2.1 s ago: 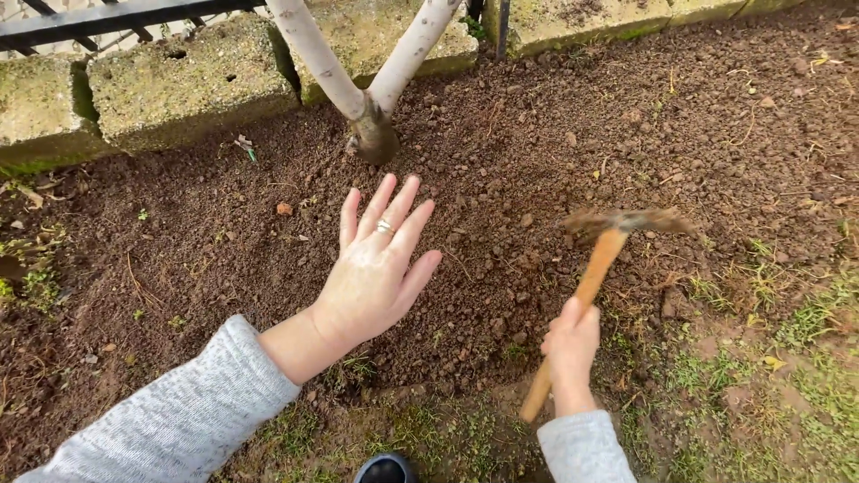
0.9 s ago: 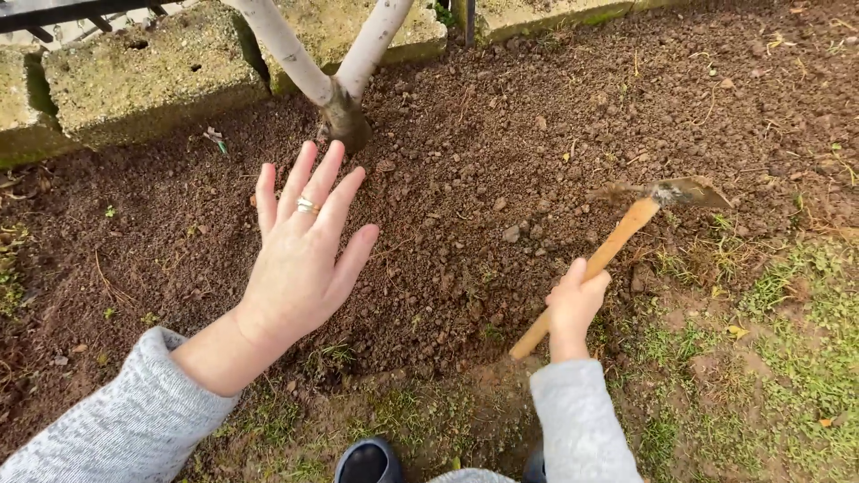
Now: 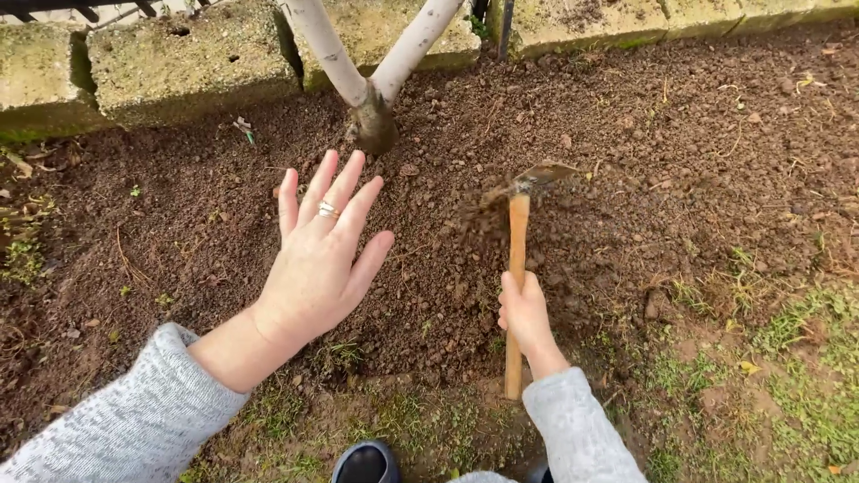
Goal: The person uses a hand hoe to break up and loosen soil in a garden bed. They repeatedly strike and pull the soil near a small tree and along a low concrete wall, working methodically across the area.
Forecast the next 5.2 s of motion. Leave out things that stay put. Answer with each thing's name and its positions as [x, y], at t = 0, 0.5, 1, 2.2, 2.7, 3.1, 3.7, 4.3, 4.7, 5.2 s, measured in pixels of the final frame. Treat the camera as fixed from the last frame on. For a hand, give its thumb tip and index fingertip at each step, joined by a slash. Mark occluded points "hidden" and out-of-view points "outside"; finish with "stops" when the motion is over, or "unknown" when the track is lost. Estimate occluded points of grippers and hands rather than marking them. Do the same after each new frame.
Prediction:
wooden-handled hand hoe: [518, 255] [537, 224] [458, 270] [444, 281] [425, 270] [417, 282] [433, 243] [456, 211] [444, 149] [498, 113]
left hand: [390, 234]/[378, 180] [366, 231]/[350, 177] [371, 227]/[356, 176] [350, 235]/[332, 179] [307, 238]/[283, 186] [303, 237]/[278, 182] [305, 237]/[283, 185] [302, 236]/[283, 187] [288, 235]/[273, 190] [276, 241]/[261, 201]
right hand: [505, 273]/[501, 275] [522, 235]/[515, 247] [447, 291]/[443, 299] [429, 314]/[424, 320] [414, 296]/[412, 301] [410, 307]/[413, 310] [427, 266]/[428, 272] [446, 228]/[443, 231] [440, 147]/[427, 165] [484, 123]/[473, 131]

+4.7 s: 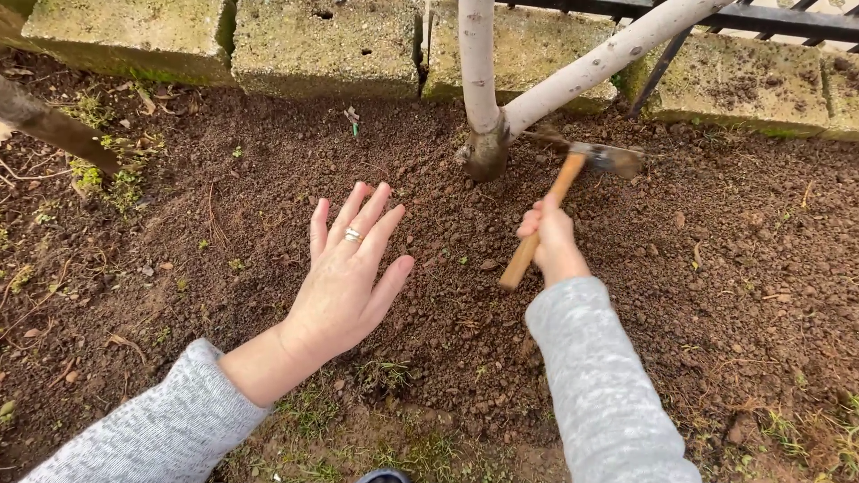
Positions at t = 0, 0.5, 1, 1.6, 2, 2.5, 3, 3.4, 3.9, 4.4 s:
wooden-handled hand hoe: [557, 192] [626, 169] [574, 205] [577, 268] [586, 295] [558, 334] [550, 370] [490, 361] [454, 229] [420, 241]
left hand: [411, 258]/[403, 206] [389, 256]/[381, 209] [390, 258]/[384, 209] [392, 269]/[387, 216] [411, 279]/[404, 222] [425, 284]/[409, 218] [428, 286]/[408, 218] [392, 285]/[368, 216] [344, 282]/[310, 216] [346, 274]/[318, 213]
right hand: [553, 189]/[533, 202] [606, 175]/[591, 180] [567, 204]/[556, 218] [571, 277]/[557, 289] [572, 305]/[562, 311] [544, 348]/[534, 352] [534, 380]/[526, 392] [480, 398]/[490, 393] [453, 266]/[459, 263] [424, 278]/[438, 272]

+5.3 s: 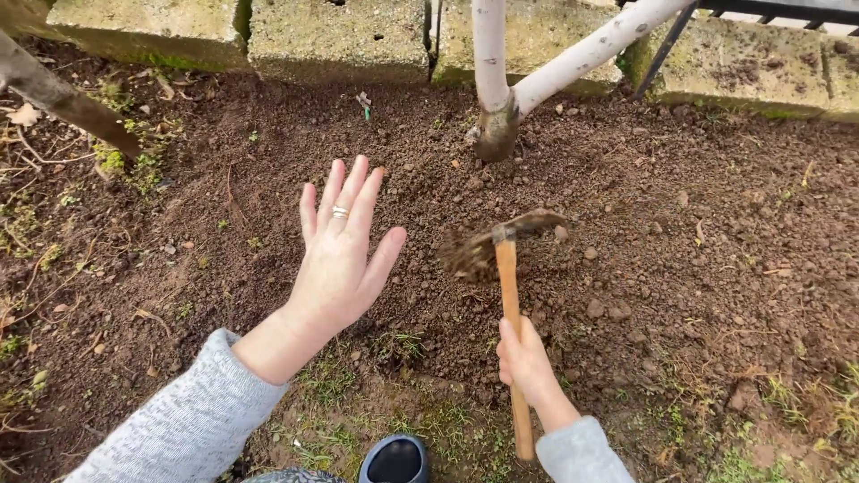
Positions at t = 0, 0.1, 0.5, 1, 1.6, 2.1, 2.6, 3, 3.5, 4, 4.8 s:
wooden-handled hand hoe: [511, 309] [522, 311] [514, 334] [456, 375] [479, 343] [504, 364] [524, 367] [586, 350] [536, 378] [596, 333] [748, 180]
left hand: [402, 230]/[379, 170] [394, 232]/[372, 172] [399, 228]/[373, 167] [396, 234]/[368, 171] [389, 234]/[359, 170] [401, 237]/[375, 173] [406, 237]/[382, 176] [420, 246]/[399, 182] [451, 263]/[436, 200] [483, 287]/[476, 234] [695, 274]/[665, 255]
right hand: [501, 319]/[496, 329] [512, 328]/[503, 327] [498, 354]/[497, 362] [452, 394]/[445, 406] [471, 362]/[460, 371] [497, 375]/[480, 382] [515, 379]/[502, 388] [570, 350]/[558, 358] [513, 385]/[507, 393] [575, 340]/[566, 341] [767, 231]/[758, 210]

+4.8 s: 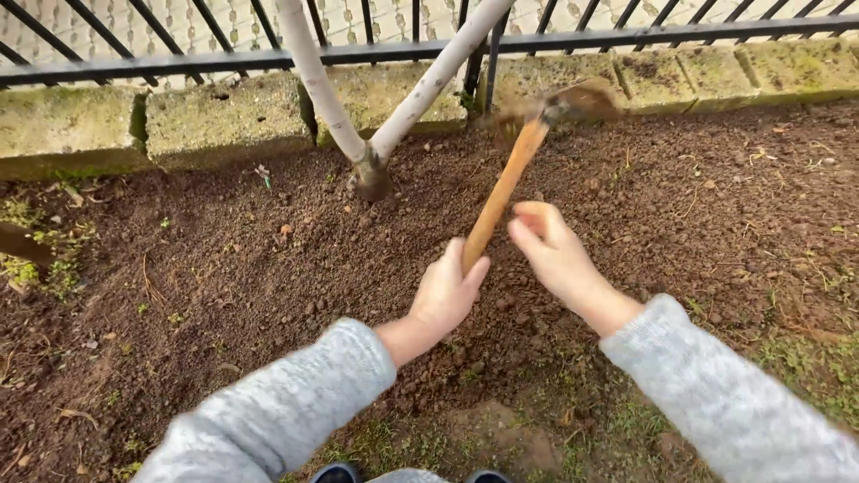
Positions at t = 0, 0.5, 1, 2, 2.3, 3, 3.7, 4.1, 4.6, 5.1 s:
wooden-handled hand hoe: [505, 188] [448, 230] [427, 218] [429, 231] [464, 163] [493, 210] [460, 284] [491, 325] [485, 351] [482, 362]
left hand: [487, 265]/[475, 255] [441, 278]/[445, 298] [421, 268]/[416, 285] [418, 273]/[412, 296] [452, 201]/[447, 225] [480, 247]/[474, 272] [441, 337]/[437, 363] [463, 367]/[449, 372] [446, 389]/[431, 391] [441, 391]/[424, 408]
right hand: [509, 223]/[516, 208] [557, 258]/[549, 253] [527, 241]/[528, 234] [544, 244]/[541, 236] [548, 238]/[546, 229] [565, 242]/[565, 233] [580, 248]/[580, 236] [621, 263]/[621, 249] [670, 280]/[673, 263] [683, 274]/[686, 258]

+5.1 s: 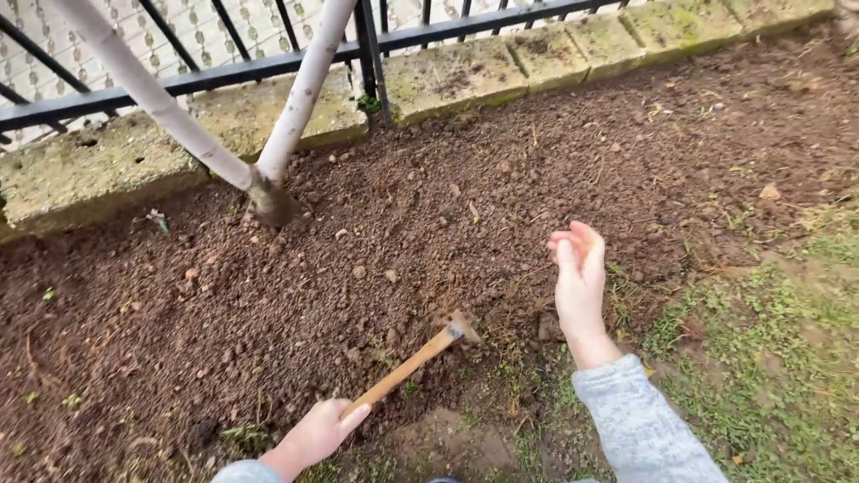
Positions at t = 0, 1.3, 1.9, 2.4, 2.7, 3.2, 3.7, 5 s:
wooden-handled hand hoe: [408, 368] [426, 276] [441, 274] [514, 234] [498, 250] [508, 227] [491, 196] [444, 146]
left hand: [368, 408]/[352, 430] [409, 328]/[410, 353] [443, 325]/[441, 341] [437, 354]/[428, 338] [420, 343]/[411, 321] [419, 336]/[404, 311] [407, 333]/[393, 309] [354, 335]/[341, 315]
right hand: [565, 243]/[568, 226] [550, 236]/[555, 219] [428, 305]/[423, 319] [506, 245]/[502, 257] [495, 262]/[486, 272] [505, 235]/[495, 249] [486, 206]/[481, 219] [434, 158]/[435, 166]

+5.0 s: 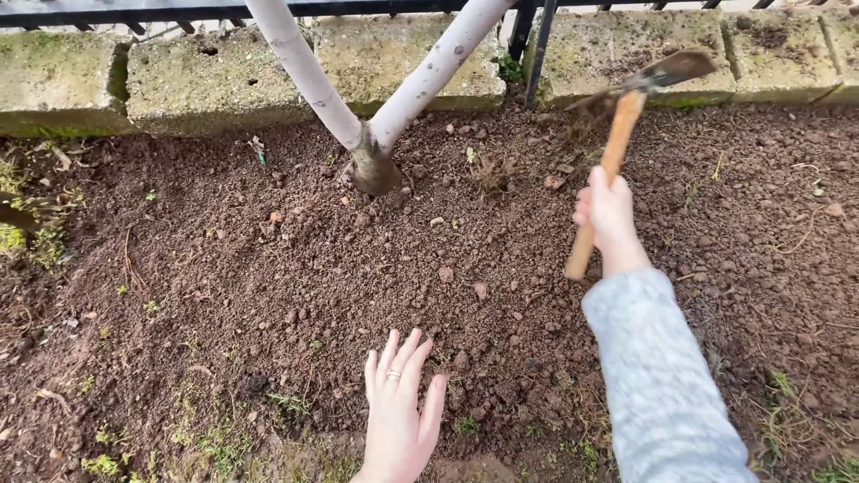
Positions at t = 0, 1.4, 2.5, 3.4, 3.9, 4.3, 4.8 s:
wooden-handled hand hoe: [613, 157] [500, 239] [521, 261] outside [586, 461] [819, 381] [747, 362]
left hand: [441, 377]/[430, 340] [410, 397]/[401, 356] [362, 388]/[356, 343] [408, 381]/[405, 333] [434, 392]/[432, 343] [446, 393]/[445, 345] [471, 348]/[447, 292]
right hand: [594, 169]/[590, 178] [497, 231]/[487, 254] [518, 263]/[510, 286] outside outside [793, 388]/[782, 399] [724, 387]/[721, 402]

